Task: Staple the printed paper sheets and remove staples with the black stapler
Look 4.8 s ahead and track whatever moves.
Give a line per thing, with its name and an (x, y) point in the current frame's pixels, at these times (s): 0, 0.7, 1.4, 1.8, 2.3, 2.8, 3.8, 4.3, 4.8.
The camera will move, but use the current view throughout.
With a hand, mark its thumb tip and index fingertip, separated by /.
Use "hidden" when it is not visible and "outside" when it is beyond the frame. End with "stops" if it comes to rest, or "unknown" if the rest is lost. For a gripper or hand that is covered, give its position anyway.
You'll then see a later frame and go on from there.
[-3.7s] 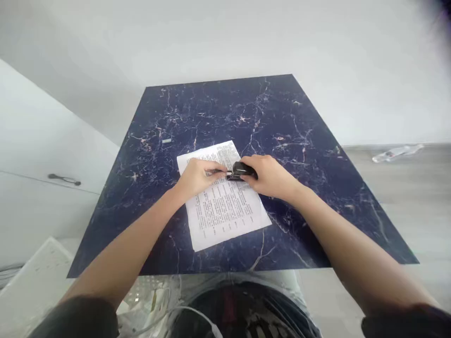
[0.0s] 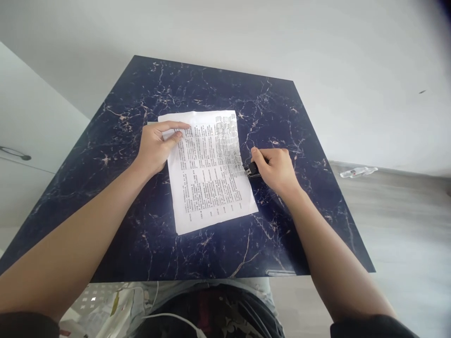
black stapler: (256, 167) (244, 172) (241, 172) (242, 173) (241, 173) (272, 167) (203, 168) (205, 181) (208, 184)
printed paper sheets: (209, 171) (208, 170) (208, 170) (206, 169) (206, 170) (209, 174) (208, 182) (210, 187) (211, 191)
left hand: (184, 134)/(187, 127) (190, 135)/(193, 128) (191, 135)/(195, 128) (194, 136)/(194, 129) (194, 135)/(194, 128) (190, 136)/(195, 130) (182, 138)/(182, 129) (189, 149)/(193, 142) (192, 153)/(200, 148)
right hand: (253, 149)/(264, 170) (248, 155)/(240, 159) (246, 156)/(237, 160) (247, 158)/(237, 161) (246, 157)/(236, 160) (239, 159)/(235, 166) (193, 175)/(201, 173) (205, 163)/(201, 162) (215, 193)/(211, 188)

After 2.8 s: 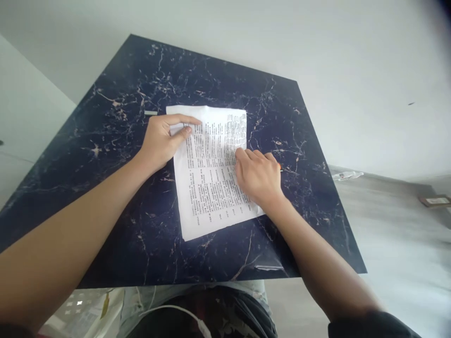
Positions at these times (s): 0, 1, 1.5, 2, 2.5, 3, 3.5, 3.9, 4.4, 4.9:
black stapler: (278, 167) (206, 165) (207, 179) (211, 182) (217, 171) (218, 173) (224, 156) (233, 152) (225, 172) (224, 175)
printed paper sheets: (214, 172) (210, 180) (212, 186) (212, 190) stops
left hand: (194, 129)/(200, 123) (184, 131)/(185, 121) (191, 143)/(195, 136) (194, 148)/(202, 143) (183, 134)/(199, 135) (173, 120)/(201, 139) (195, 138)/(207, 146) (198, 143)/(204, 148) (204, 167)/(214, 160) (195, 158)/(199, 149)
right hand: (245, 158)/(240, 165) (196, 172)/(205, 170) (211, 160)/(203, 158) (220, 193)/(215, 187) (240, 172)/(230, 165) (223, 184)/(217, 165) (234, 172)/(214, 170) (251, 164)/(230, 153) (226, 181)/(228, 171) (249, 161)/(241, 162)

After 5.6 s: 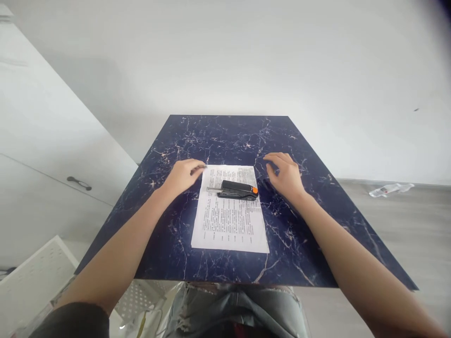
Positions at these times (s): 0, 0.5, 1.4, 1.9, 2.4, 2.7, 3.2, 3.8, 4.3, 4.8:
black stapler: (238, 191) (237, 189) (236, 197) (268, 171) (276, 175) (274, 187) (257, 192) (253, 194) stops
printed paper sheets: (230, 206) (230, 206) (230, 206) (229, 205) (224, 193) (223, 186) stops
left hand: (203, 169)/(207, 167) (216, 189)/(221, 192) (222, 194)/(231, 191) (211, 179)/(201, 176) (206, 167)/(202, 166) (206, 163)/(197, 164) (211, 166)/(201, 167) (203, 169)/(201, 168) stops
right hand: (269, 164)/(261, 159) (239, 193)/(234, 185) (237, 196)/(232, 190) (270, 172)/(269, 168) (272, 175)/(274, 175) (271, 189)/(271, 189) (248, 177)/(256, 190) (247, 179)/(254, 191) (248, 180)/(255, 191) (247, 183)/(253, 193)

